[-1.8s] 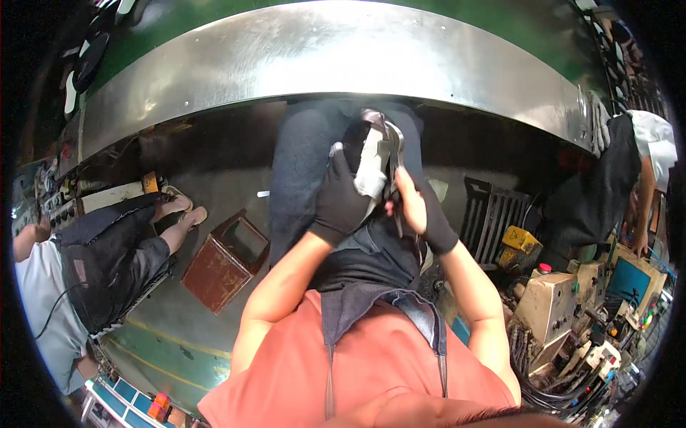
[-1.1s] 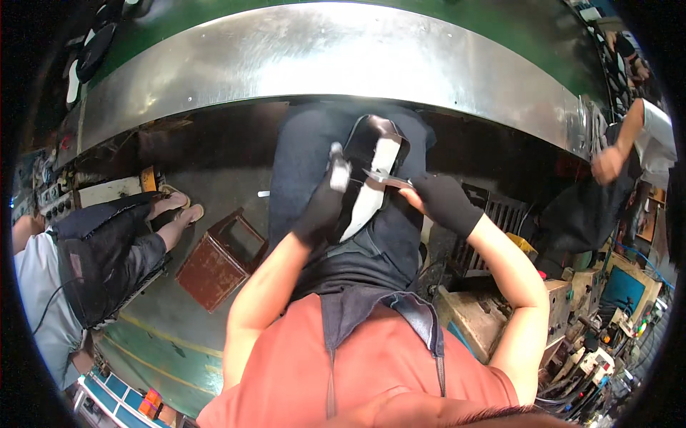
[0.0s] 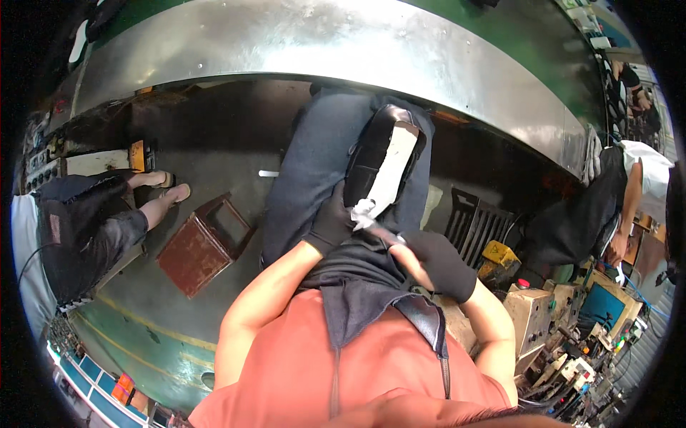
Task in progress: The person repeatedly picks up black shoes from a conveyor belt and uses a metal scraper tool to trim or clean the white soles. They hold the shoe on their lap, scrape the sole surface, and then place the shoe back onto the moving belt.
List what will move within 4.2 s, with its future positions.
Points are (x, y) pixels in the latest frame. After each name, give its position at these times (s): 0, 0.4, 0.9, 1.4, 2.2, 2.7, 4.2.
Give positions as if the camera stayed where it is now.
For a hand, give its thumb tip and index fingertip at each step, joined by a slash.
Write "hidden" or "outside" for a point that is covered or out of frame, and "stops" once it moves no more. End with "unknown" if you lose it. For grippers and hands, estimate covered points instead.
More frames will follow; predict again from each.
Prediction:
black shoe with white sole: (384, 166) (377, 172) (392, 158) (384, 161) (369, 154) (379, 154) (373, 158)
metal pincer-like scraper tool: (381, 232) (364, 280) (413, 227) (381, 206) (388, 190) (400, 184) (405, 196)
left hand: (370, 207)/(353, 180) (366, 234)/(336, 181) (380, 185)/(367, 149) (371, 218)/(349, 176) (345, 142)/(367, 156) (358, 158)/(364, 151) (370, 191)/(353, 135)
right hand: (394, 253)/(399, 252) (369, 275)/(381, 258) (423, 248)/(429, 251) (391, 220)/(409, 216) (399, 205)/(410, 214) (410, 202)/(425, 192) (405, 214)/(404, 220)

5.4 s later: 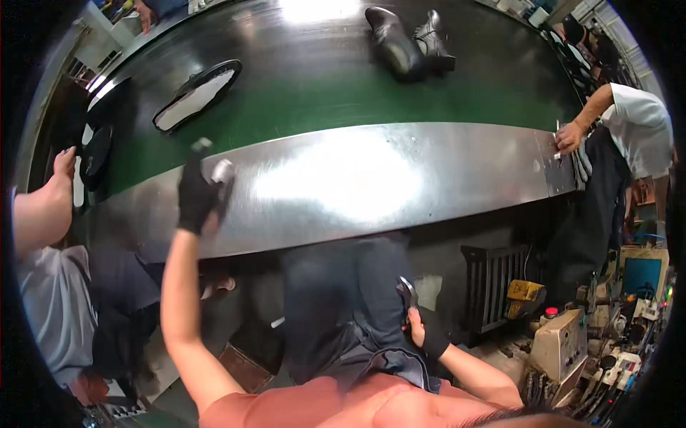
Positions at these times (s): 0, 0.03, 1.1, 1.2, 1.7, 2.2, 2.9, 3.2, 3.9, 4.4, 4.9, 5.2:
black shoe with white sole: (197, 96) (197, 96) (277, 196) (291, 271) (351, 319) (355, 378) (351, 380) (344, 346) (330, 388) (343, 321) (356, 316) (354, 303)
metal pincer-like scraper tool: (411, 297) (410, 298) (405, 290) (408, 290) (375, 319) (367, 353) (378, 373) (368, 337) (372, 336) (374, 335) (388, 279) (366, 296)
left hand: (230, 173)/(216, 157) (214, 158)/(196, 142) (194, 222)/(202, 198) (227, 237)/(231, 212) (318, 266)/(360, 268) (293, 361)/(363, 327) (362, 373)/(362, 345) (333, 308)/(351, 305) (362, 410)/(338, 341) (320, 304)/(342, 293) (364, 320)/(332, 293) (361, 314)/(328, 289)
right hand: (409, 310)/(406, 323) (409, 311)/(406, 324) (406, 305)/(399, 317) (409, 304)/(402, 315) (385, 341)/(372, 344) (362, 358)/(360, 353) (378, 372)/(369, 362) (375, 357)/(378, 363) (396, 379)/(386, 372) (380, 361)/(379, 352) (396, 292)/(409, 302) (372, 308)/(391, 301)

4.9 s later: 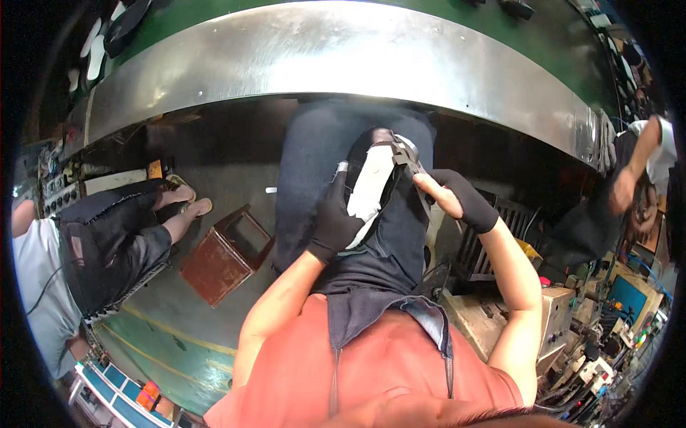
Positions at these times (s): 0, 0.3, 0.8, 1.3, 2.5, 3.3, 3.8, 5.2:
black shoe with white sole: (372, 187) (372, 173) (363, 178) (373, 178) (363, 175) (386, 155) (368, 156) (377, 162)
metal pincer-like scraper tool: (412, 163) (382, 177) (401, 169) (391, 225) (414, 223) (394, 208) (388, 205) (345, 283)
left hand: (374, 205)/(345, 166) (372, 198)/(342, 161) (360, 161)/(337, 133) (362, 211)/(350, 196) (367, 177)/(343, 138) (359, 183)/(342, 156) (342, 155)/(359, 148) (349, 158)/(364, 148)
right hand: (419, 178)/(427, 197) (387, 190)/(408, 192) (419, 184)/(441, 182) (400, 240)/(405, 254) (420, 244)/(423, 249) (404, 220)/(419, 231) (396, 216)/(402, 217) (369, 289)/(376, 262)

